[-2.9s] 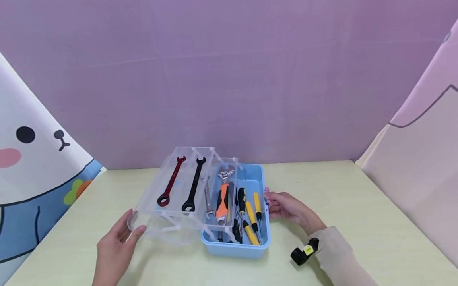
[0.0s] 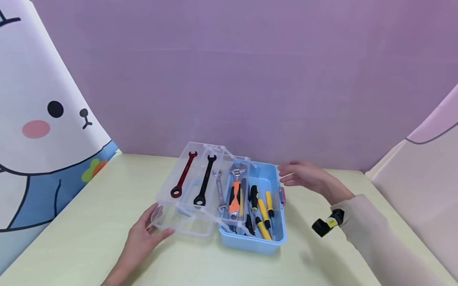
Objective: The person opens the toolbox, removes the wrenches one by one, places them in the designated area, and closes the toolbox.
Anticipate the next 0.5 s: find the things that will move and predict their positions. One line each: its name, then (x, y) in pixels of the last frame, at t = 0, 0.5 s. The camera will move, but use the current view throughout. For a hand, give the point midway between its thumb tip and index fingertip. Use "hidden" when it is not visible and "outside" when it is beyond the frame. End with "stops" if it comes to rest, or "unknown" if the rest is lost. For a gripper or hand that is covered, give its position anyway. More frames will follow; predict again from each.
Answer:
right hand: (278, 169) (253, 166)

